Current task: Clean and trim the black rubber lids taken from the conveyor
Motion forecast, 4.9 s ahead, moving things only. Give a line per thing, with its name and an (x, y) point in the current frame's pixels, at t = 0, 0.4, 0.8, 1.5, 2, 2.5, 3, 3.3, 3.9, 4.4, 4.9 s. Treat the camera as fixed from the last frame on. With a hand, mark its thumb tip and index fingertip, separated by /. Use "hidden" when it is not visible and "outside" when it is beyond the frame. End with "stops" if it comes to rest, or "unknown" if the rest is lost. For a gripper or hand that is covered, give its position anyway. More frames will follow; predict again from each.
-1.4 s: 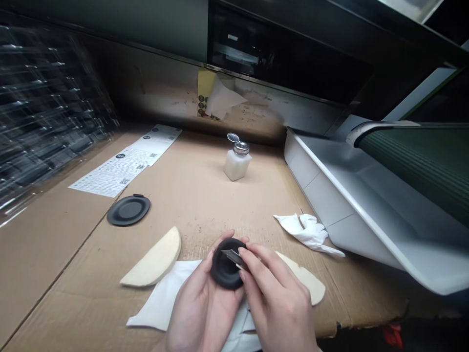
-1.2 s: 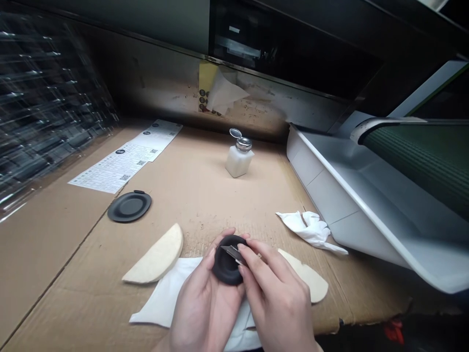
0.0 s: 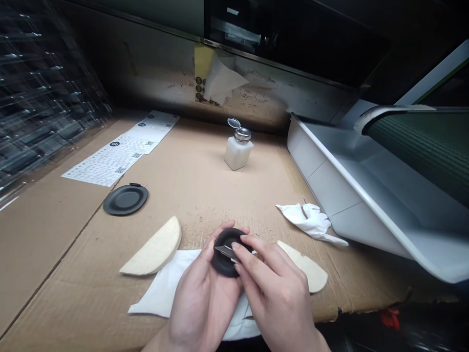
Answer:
black rubber lid: (229, 252) (229, 259) (237, 265) (235, 256) (237, 257) (237, 256) (236, 253) (236, 254) (238, 259) stops
metal utility knife: (245, 263) (302, 245) (319, 253) stops
notched semicircular felt pad: (304, 267) (304, 267) (302, 270) (274, 257) (284, 243) (254, 291) (249, 284) (247, 279) (271, 276) (286, 255) (265, 226)
left hand: (216, 240)/(230, 227) (211, 237)/(232, 231) (228, 244)/(251, 234) (224, 235)/(244, 232) (225, 236)/(242, 233) (224, 237)/(244, 234) (223, 236)/(246, 235) (220, 236)/(247, 236) (224, 235)/(251, 238) (221, 235)/(247, 235) (222, 236)/(246, 228)
right hand: (246, 263)/(233, 246) (296, 243)/(287, 232) (292, 283)/(281, 254) (264, 250)/(252, 245) (276, 241)/(263, 232) (248, 290)/(237, 284) (241, 280)/(228, 274) (241, 276)/(226, 265) (265, 273)/(253, 269) (278, 252)/(275, 234) (261, 227)/(256, 215)

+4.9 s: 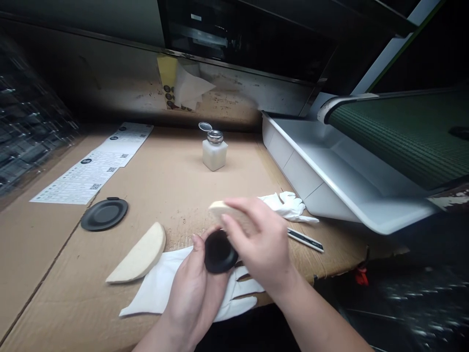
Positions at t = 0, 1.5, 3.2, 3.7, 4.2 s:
black rubber lid: (221, 251) (220, 251) (235, 194) stops
black rubber lid: hidden hidden outside (270, 266) (223, 242)
notched semicircular felt pad: (234, 216) (273, 249) stops
right hand: (230, 217)/(225, 208) (272, 227)/(264, 219) outside (295, 316)/(242, 232) (267, 202)/(262, 201)

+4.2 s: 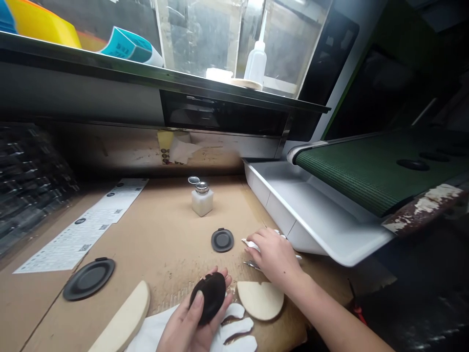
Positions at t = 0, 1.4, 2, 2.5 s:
black rubber lid: (207, 297) (210, 312) (214, 311) (214, 311)
crumpled white glove rag: (265, 244) (217, 279) (221, 284) (235, 272)
left hand: (202, 287)/(212, 274) (200, 289)/(215, 285) (203, 288)/(220, 277) (199, 289)/(216, 270)
right hand: (250, 246)/(247, 245) (212, 280)/(216, 286) (220, 278)/(228, 287) (235, 268)/(243, 277)

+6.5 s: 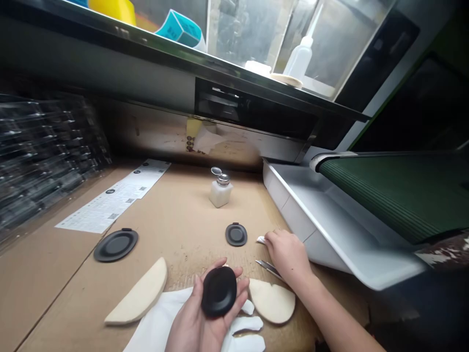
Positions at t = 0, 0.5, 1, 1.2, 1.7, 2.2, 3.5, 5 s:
black rubber lid: (219, 291) (222, 300) (225, 299) (225, 297) (224, 297) (221, 293) (215, 288) (221, 296)
metal utility knife: (278, 273) (278, 273) (278, 273) (278, 273) (278, 273) (284, 276) (226, 292) (290, 259)
crumpled white glove rag: (276, 242) (221, 269) (222, 269) (226, 269) (281, 234) (280, 241) stops
left hand: (211, 275)/(225, 262) (215, 276)/(229, 269) (219, 274)/(235, 273) (218, 273)/(232, 268) (222, 277)/(232, 267) (207, 273)/(220, 264) (202, 276)/(211, 261) (211, 278)/(226, 262)
right hand: (271, 238)/(269, 246) (227, 268)/(224, 274) (226, 270)/(231, 278) (230, 267)/(235, 278) (280, 235)/(279, 238) (276, 274)/(274, 269) (231, 294)/(222, 278) (274, 276)/(266, 261)

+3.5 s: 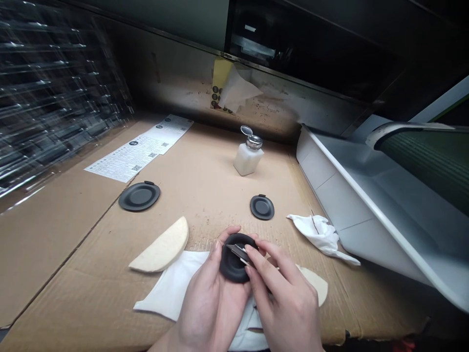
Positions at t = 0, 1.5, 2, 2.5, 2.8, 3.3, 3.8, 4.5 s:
black rubber lid: (239, 258) (245, 268) (247, 268) (252, 265) (250, 263) (251, 264) (250, 265) (248, 268)
metal utility knife: (256, 269) (332, 245) stops
notched semicircular felt pad: (309, 286) (309, 286) (316, 276) (289, 246) (280, 297) (286, 280) (269, 299) (262, 261)
left hand: (224, 242)/(235, 229) (235, 246)/(252, 232) (231, 242)/(254, 240) (236, 240)/(253, 237) (234, 239)/(254, 238) (237, 241)/(255, 240) (239, 241)/(255, 236) (232, 239)/(259, 242)
right hand: (256, 268)/(247, 249) (306, 257)/(296, 239) (319, 292)/(304, 264) (289, 242)/(276, 236) (283, 294)/(269, 283) (279, 279)/(262, 271) (266, 297)/(251, 288) (256, 256)/(243, 244)

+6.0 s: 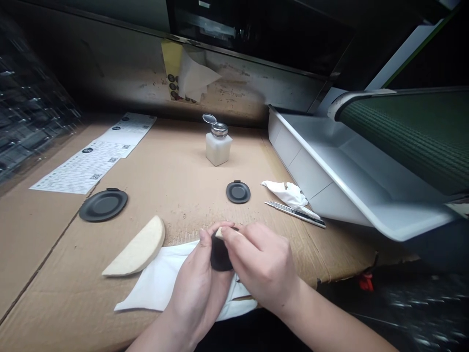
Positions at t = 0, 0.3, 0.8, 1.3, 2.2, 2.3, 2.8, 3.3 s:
black rubber lid: (224, 249) (225, 251) (225, 250) (222, 249) (231, 247) (237, 248) (231, 253) (225, 248)
notched semicircular felt pad: (236, 242) (249, 208) (280, 242) (268, 248) stops
left hand: (209, 228)/(230, 224) (205, 227)/(228, 219) (193, 229)/(228, 221) (199, 229)/(225, 220) (221, 246)/(228, 221) (228, 252)/(231, 222) (217, 236)/(232, 222) (200, 229)/(229, 228)
right hand: (230, 241)/(220, 232) (245, 209)/(240, 196) (277, 240)/(269, 230) (267, 241)/(261, 230) (283, 212)/(278, 207) (283, 209)/(277, 204) (246, 235)/(237, 237) (257, 210)/(252, 219)

